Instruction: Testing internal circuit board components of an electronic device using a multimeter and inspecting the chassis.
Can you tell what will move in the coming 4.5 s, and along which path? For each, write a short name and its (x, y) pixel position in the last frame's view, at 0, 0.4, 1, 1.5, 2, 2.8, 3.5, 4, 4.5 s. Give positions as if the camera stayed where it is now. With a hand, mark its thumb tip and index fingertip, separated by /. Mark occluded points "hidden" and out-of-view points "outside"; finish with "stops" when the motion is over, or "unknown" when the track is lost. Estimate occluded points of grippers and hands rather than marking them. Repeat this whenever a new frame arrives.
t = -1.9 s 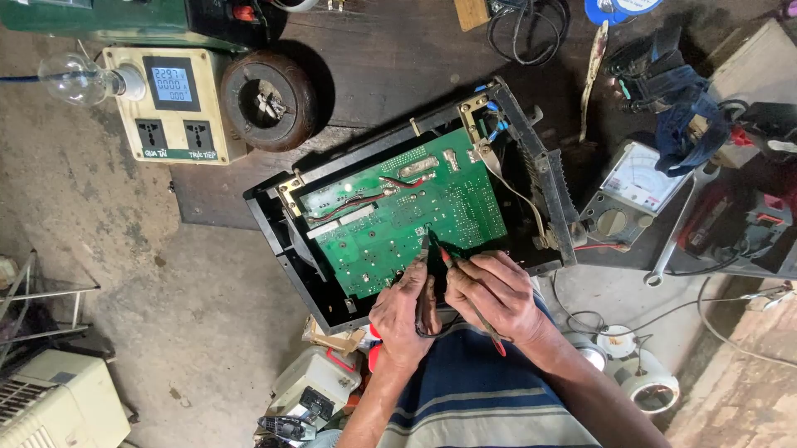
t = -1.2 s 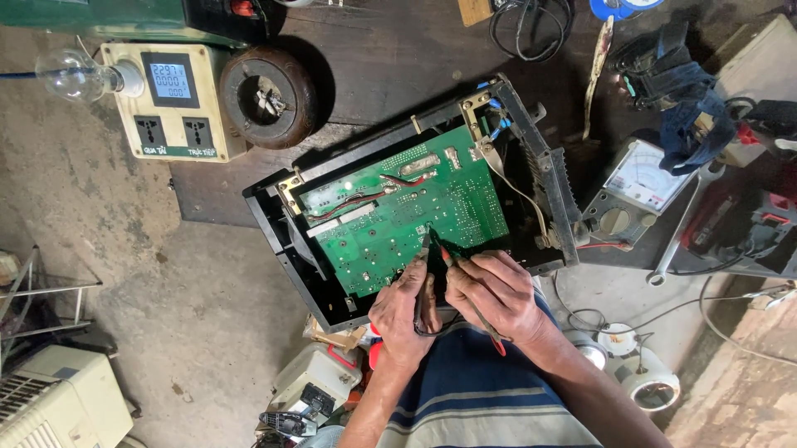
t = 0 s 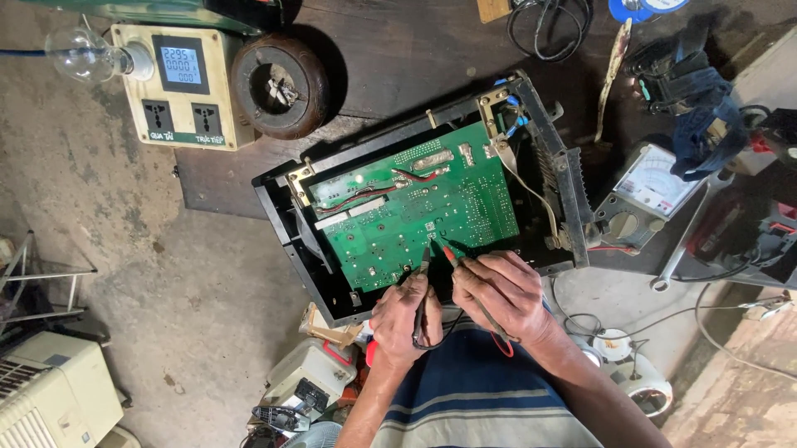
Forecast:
left hand: (431, 284)/(429, 277) (431, 285)/(432, 278) (435, 289)/(435, 277) (433, 289)/(435, 279) (431, 285)/(431, 276) (427, 282)/(417, 266) (427, 281)/(419, 267) (428, 282)/(418, 267) (427, 280)/(426, 269)
right hand: (463, 260)/(459, 277) (460, 265)/(458, 272) (453, 262)/(449, 267) (450, 270)/(443, 261) (458, 260)/(450, 265) (457, 263)/(456, 268) (455, 263)/(455, 269) stops

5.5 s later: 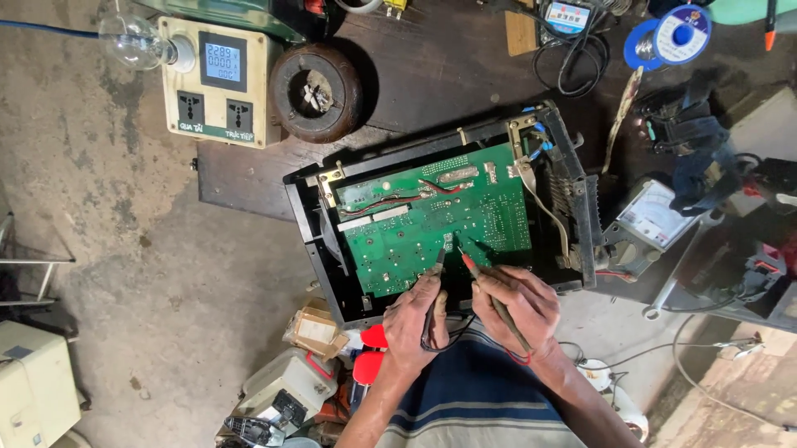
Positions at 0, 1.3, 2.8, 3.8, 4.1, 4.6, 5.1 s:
open black device chassis with green circuit board: (438, 215) (438, 215) (438, 221) (425, 243) stops
red multimeter probe: (494, 300) (564, 297) hidden hidden hidden hidden hidden
left hand: (441, 296)/(439, 275) (527, 346)/(551, 331) (338, 271)/(316, 228) (351, 310)/(345, 282) (344, 313)/(350, 287) stops
right hand: (476, 281)/(479, 278) (578, 317)/(552, 294) (593, 204)/(608, 173) (536, 216)/(553, 176) (535, 227)/(554, 189) (535, 231)/(553, 193) (535, 234)/(553, 196)

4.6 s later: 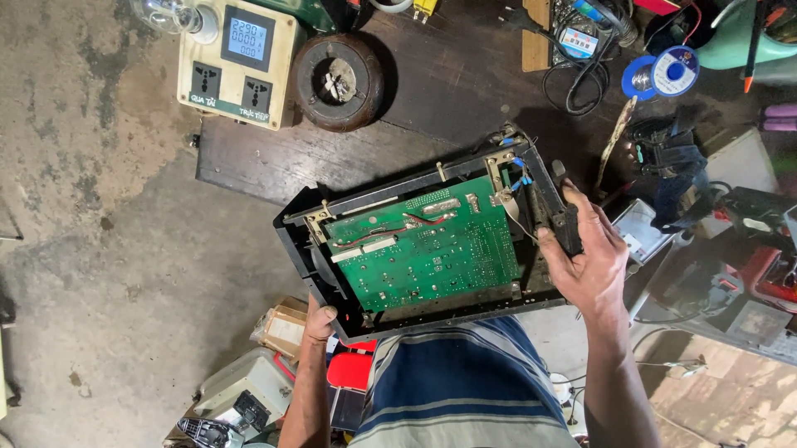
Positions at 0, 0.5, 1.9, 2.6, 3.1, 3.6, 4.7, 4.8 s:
open black device chassis with green circuit board: (426, 241) (426, 243) (435, 240) (426, 239) (429, 233) (407, 234) (429, 225) (440, 226)
left hand: (339, 307)/(344, 274) (335, 305)/(340, 274) (340, 309)/(328, 256) (340, 308)/(320, 249) (338, 301)/(306, 247) (320, 295)/(308, 273) (330, 284)/(300, 253) (332, 286)/(303, 258)
right hand: (543, 229)/(564, 194) (543, 232)/(564, 197) (456, 287)/(449, 298) (537, 201)/(555, 177) (552, 191)/(561, 162) (691, 262)/(700, 255) (581, 219)/(597, 204) (588, 217)/(605, 203)

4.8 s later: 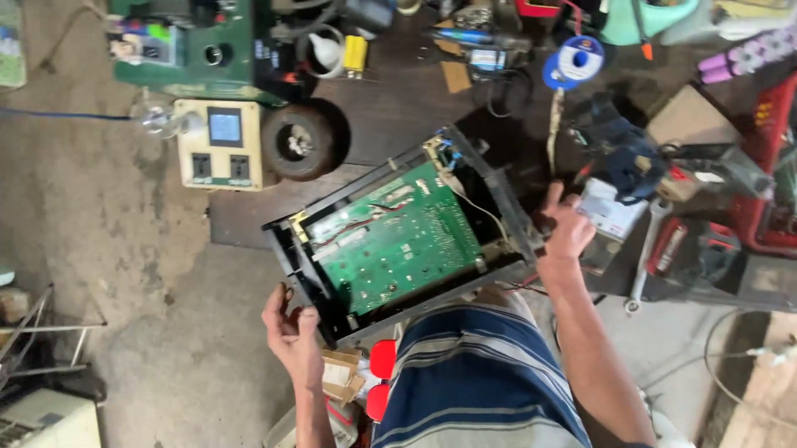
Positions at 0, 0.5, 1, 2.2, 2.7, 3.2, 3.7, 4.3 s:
red multimeter probe: (558, 189) (558, 189) (558, 189) (508, 360) (415, 364) (463, 295) (434, 259) (426, 255)
black multimeter probe: hidden hidden hidden hidden (391, 387) (318, 333) (370, 279) (374, 270)
left hand: (307, 309)/(281, 289) (320, 310)/(295, 293) (317, 305)/(297, 288) (465, 386)/(455, 335) (410, 391)/(419, 369) (328, 319)/(343, 289) (384, 262)/(373, 244) (386, 251)/(378, 236)
right hand: (546, 204)/(560, 187) (550, 196)/(554, 210) (541, 289)/(557, 250) (490, 431)/(493, 413) (443, 382)/(437, 355) (428, 269)/(417, 256) (404, 241)/(403, 237) (397, 239)/(396, 234)

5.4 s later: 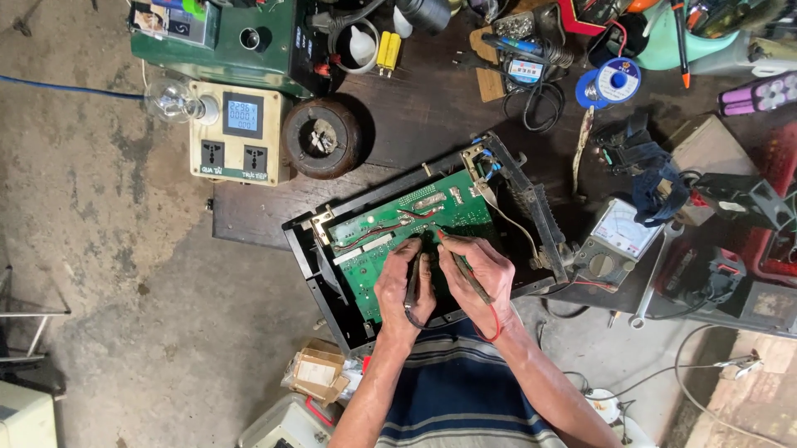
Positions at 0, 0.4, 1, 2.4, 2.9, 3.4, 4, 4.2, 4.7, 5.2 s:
black multimeter probe: (413, 275) (414, 276) (416, 277) (416, 275) (416, 275) (417, 274) (416, 275) (411, 274) (419, 257) (424, 253)
left hand: (425, 255)/(422, 242) (425, 255)/(422, 243) (428, 257)/(424, 244) (425, 256)/(421, 242) (426, 255)/(422, 242) (427, 255)/(423, 243) (427, 255)/(423, 243) (424, 255)/(420, 241) (435, 237)/(431, 221) (438, 235)/(434, 218)

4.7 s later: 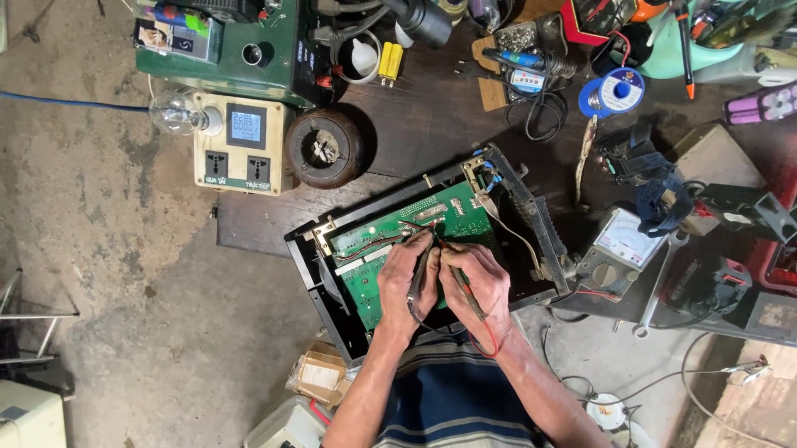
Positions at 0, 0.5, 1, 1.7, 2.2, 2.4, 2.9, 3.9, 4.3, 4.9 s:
red multimeter probe: (463, 284) (461, 283) (458, 284) (455, 284) (460, 281) (462, 277) (457, 259) stops
black multimeter probe: (420, 271) (425, 267) (418, 270) (376, 288) (382, 291) (382, 291) (384, 291) (402, 269) stops
left hand: (436, 251)/(432, 236) (439, 249)/(435, 232) (430, 249)/(428, 234) (390, 270)/(382, 256) (396, 267)/(391, 255) (396, 270)/(390, 257) (398, 269)/(392, 256) (414, 248)/(412, 235) (414, 245)/(413, 232) (413, 241)/(414, 229)
right hand: (443, 259)/(442, 260) (442, 258)/(441, 257) (438, 260)/(438, 261) (432, 261)/(433, 262) (437, 261)/(439, 259) (438, 251)/(440, 250) (432, 232)/(434, 234) (440, 238)/(436, 241) stops

